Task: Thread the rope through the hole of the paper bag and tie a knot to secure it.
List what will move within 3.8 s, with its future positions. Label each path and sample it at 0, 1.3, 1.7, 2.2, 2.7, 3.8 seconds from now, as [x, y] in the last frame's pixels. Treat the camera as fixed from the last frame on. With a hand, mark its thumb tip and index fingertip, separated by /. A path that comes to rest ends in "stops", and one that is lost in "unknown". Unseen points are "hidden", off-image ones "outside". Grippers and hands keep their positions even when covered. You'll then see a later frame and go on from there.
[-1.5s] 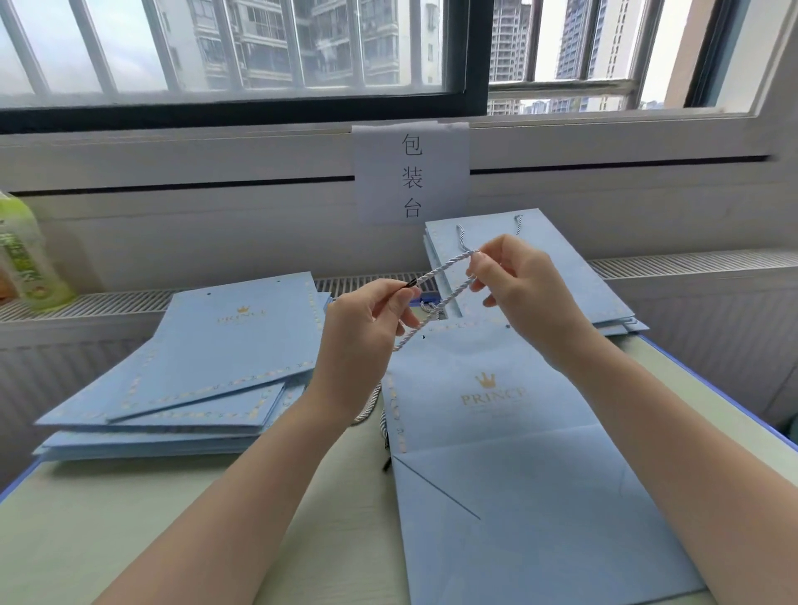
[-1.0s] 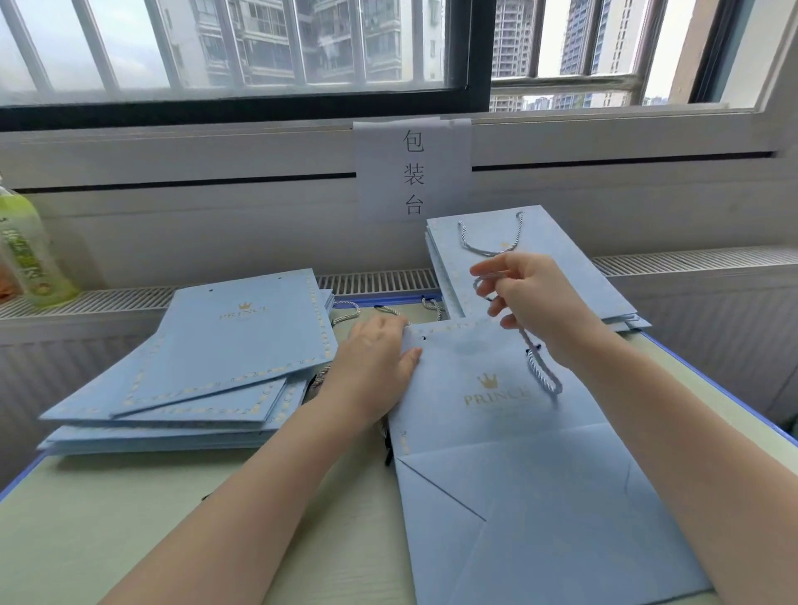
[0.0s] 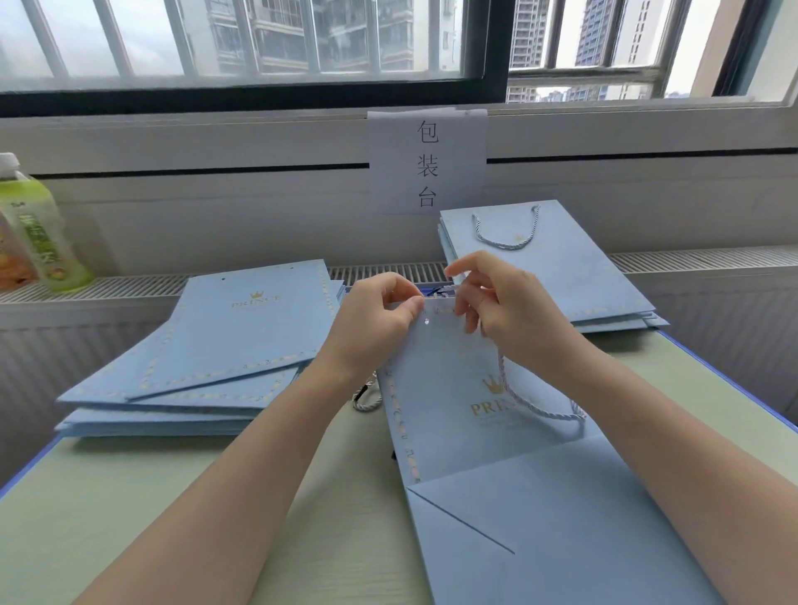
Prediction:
twisted rope with black tips: [511, 389] [524, 400] [513, 399] [505, 400] [506, 396] [483, 366]
left hand: [419, 296]/[423, 305] [419, 287]/[426, 290] [414, 277]/[431, 293] [404, 247]/[415, 310] [411, 291]/[383, 320] [438, 343]/[442, 329]
right hand: [466, 285]/[447, 280] [429, 311]/[441, 313] [428, 308]/[430, 290] [421, 308]/[428, 294] [446, 305]/[444, 304] [483, 313]/[497, 319]

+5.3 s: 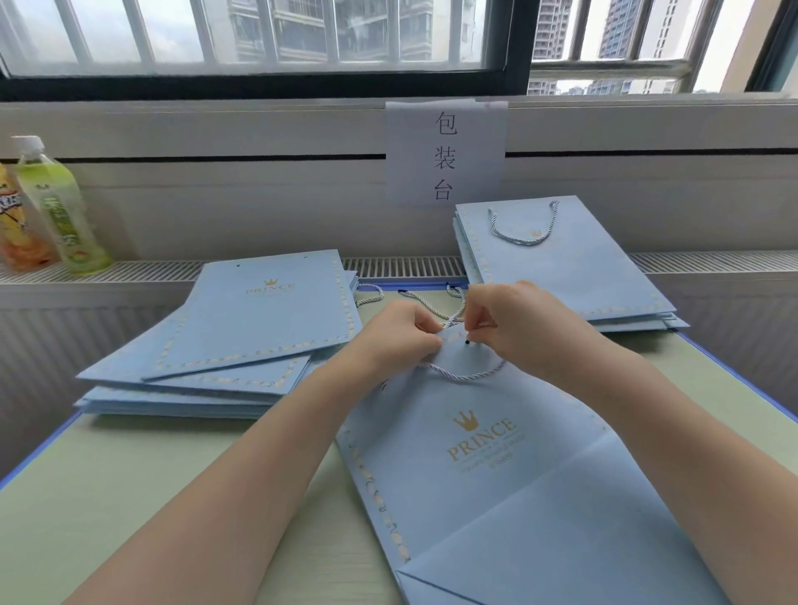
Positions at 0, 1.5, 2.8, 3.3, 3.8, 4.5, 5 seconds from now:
light blue paper bag: [530, 486] [532, 498] [525, 501] [523, 486] [529, 472] [524, 442] [482, 411]
twisted rope with black tips: [471, 377] [457, 396] [441, 404] [463, 377] [481, 367] [483, 247] [448, 305]
left hand: [435, 347]/[448, 356] [445, 320]/[449, 343] [426, 339]/[446, 346] [447, 365]/[444, 339] [439, 355]/[447, 360] [409, 258]/[404, 279] [371, 258]/[374, 249]
right hand: [472, 328]/[470, 328] [454, 335]/[452, 335] [447, 357]/[448, 353] [498, 311]/[469, 303] [461, 328]/[455, 331] [508, 220]/[507, 237] [491, 275]/[506, 265]

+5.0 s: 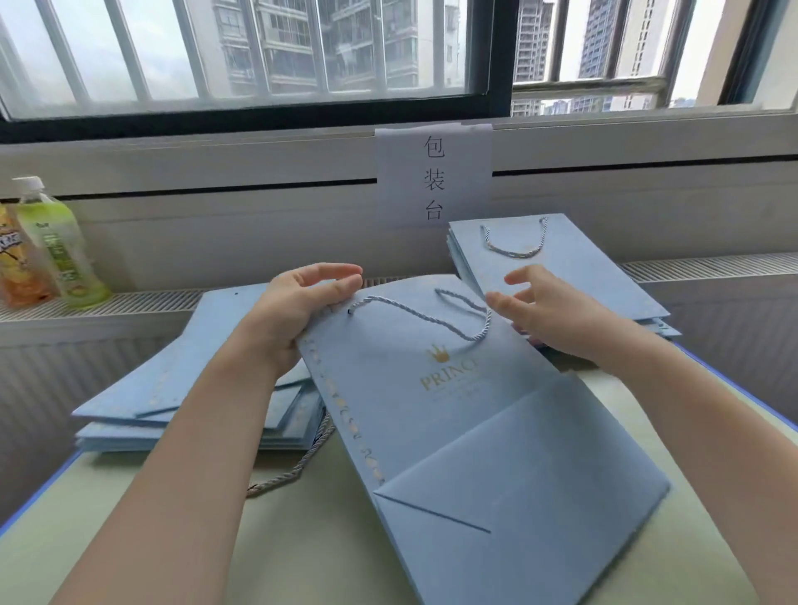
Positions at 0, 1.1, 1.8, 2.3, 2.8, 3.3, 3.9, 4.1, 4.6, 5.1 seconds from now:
light blue paper bag: [480, 430] [449, 275] [414, 320] [471, 275] [429, 243] [545, 249] [542, 262] stops
light blue paper bag: [212, 337] [212, 337] [212, 337] [212, 337] [212, 337] [212, 337] [212, 337] [212, 337] [247, 345] [258, 336]
twisted rope with black tips: hidden hidden hidden hidden hidden hidden [449, 352] [441, 355] [462, 320] [497, 388]
left hand: [365, 284]/[367, 275] [364, 275]/[385, 300] unknown
right hand: [482, 295]/[497, 283] [492, 277]/[505, 278] [486, 274]/[470, 287] [555, 250]/[541, 266] [469, 286]/[462, 294] [567, 283]/[567, 290] [527, 280]/[524, 298] [438, 345]/[435, 342] [476, 291]/[469, 296] [476, 305]/[481, 329]

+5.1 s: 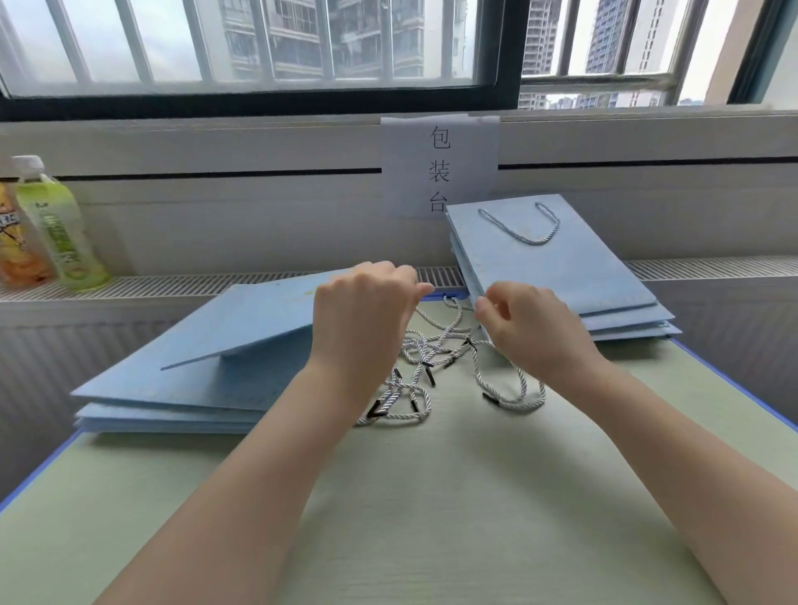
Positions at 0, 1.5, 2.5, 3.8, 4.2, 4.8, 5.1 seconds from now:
light blue paper bag: [268, 314] [389, 328] [554, 487] [554, 470] [554, 469] [558, 494] [557, 481]
twisted rope with black tips: [499, 380] [522, 370] [449, 333] [571, 341] [464, 318] [456, 337] [432, 339]
left hand: [421, 292]/[391, 312] [297, 259]/[297, 292] [424, 316]/[428, 325] [405, 325]/[443, 334] [403, 319]/[443, 323] [410, 372]/[439, 356] [417, 357]/[435, 357]
right hand: [480, 297]/[484, 321] [473, 283]/[470, 306] [447, 331]/[448, 332] [432, 326]/[421, 335] [430, 324]/[436, 312] [413, 357]/[422, 331] [438, 333]/[440, 324]

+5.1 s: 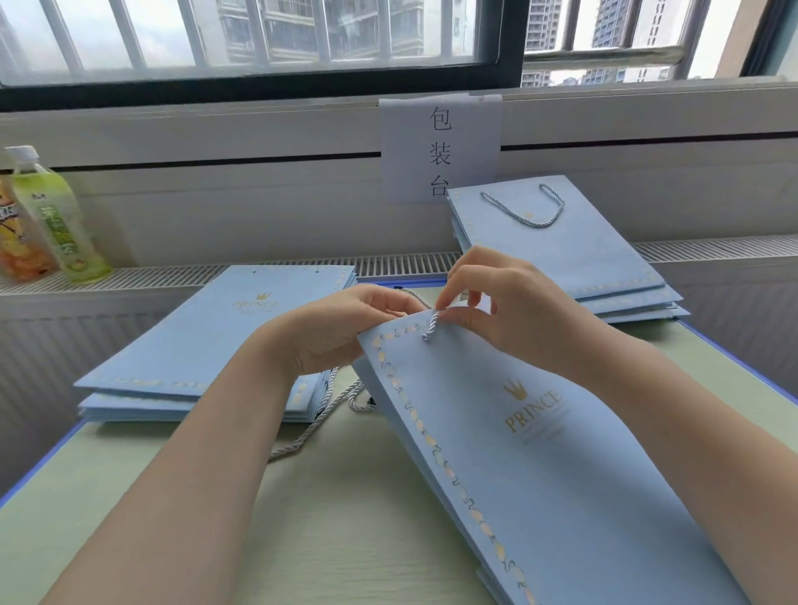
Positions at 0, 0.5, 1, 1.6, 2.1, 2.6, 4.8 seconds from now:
light blue paper bag: [561, 464] [547, 462] [548, 461] [551, 466] [538, 482] [539, 486] [471, 269]
twisted rope with black tips: [433, 324] [439, 323] [452, 249] [494, 416] [487, 445] [489, 459] [434, 233]
left hand: [418, 342]/[436, 342] [407, 326]/[407, 346] [436, 251]/[447, 283] [447, 330]/[450, 324] [410, 348]/[434, 345] [438, 356]/[456, 351] [373, 259]/[363, 246]
right hand: [439, 318]/[441, 309] [453, 281]/[455, 290] [503, 254]/[506, 266] [481, 312]/[468, 314] [451, 330]/[446, 329] [446, 338]/[445, 332] [543, 215]/[512, 230]

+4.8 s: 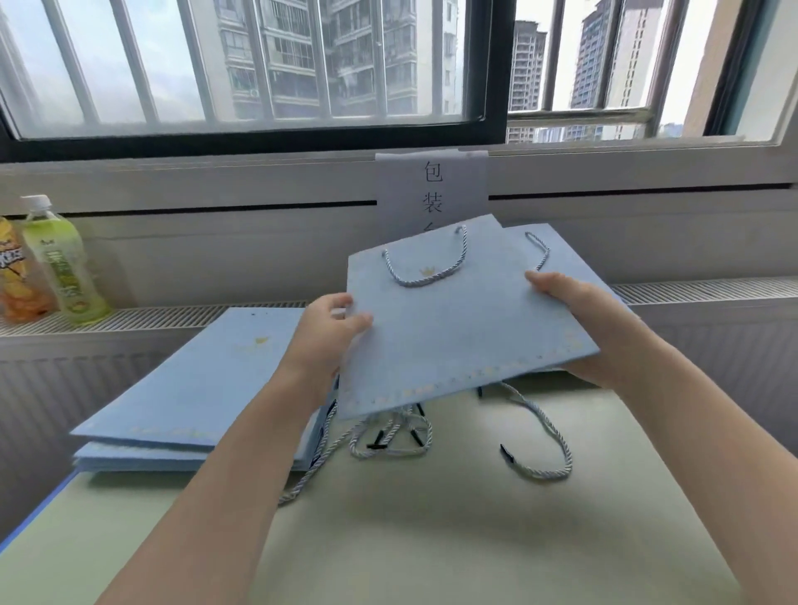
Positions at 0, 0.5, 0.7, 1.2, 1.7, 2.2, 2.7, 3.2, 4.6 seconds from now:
light blue paper bag: [461, 318] [458, 301] [407, 307] [502, 359] [503, 436] [503, 436] [500, 441] [532, 467] [548, 487]
twisted rope with black tips: hidden hidden hidden hidden [381, 301] [453, 319] [493, 341] [520, 391] [550, 481]
left hand: [369, 306]/[360, 293] [440, 314]/[461, 324] unknown
right hand: [527, 268]/[499, 281] [428, 310]/[410, 331] [464, 301]/[436, 320] [550, 295]/[544, 311] [539, 342]/[549, 337] [465, 318]/[469, 331] [523, 289]/[503, 283] [498, 293]/[490, 297] [463, 349]/[441, 352]

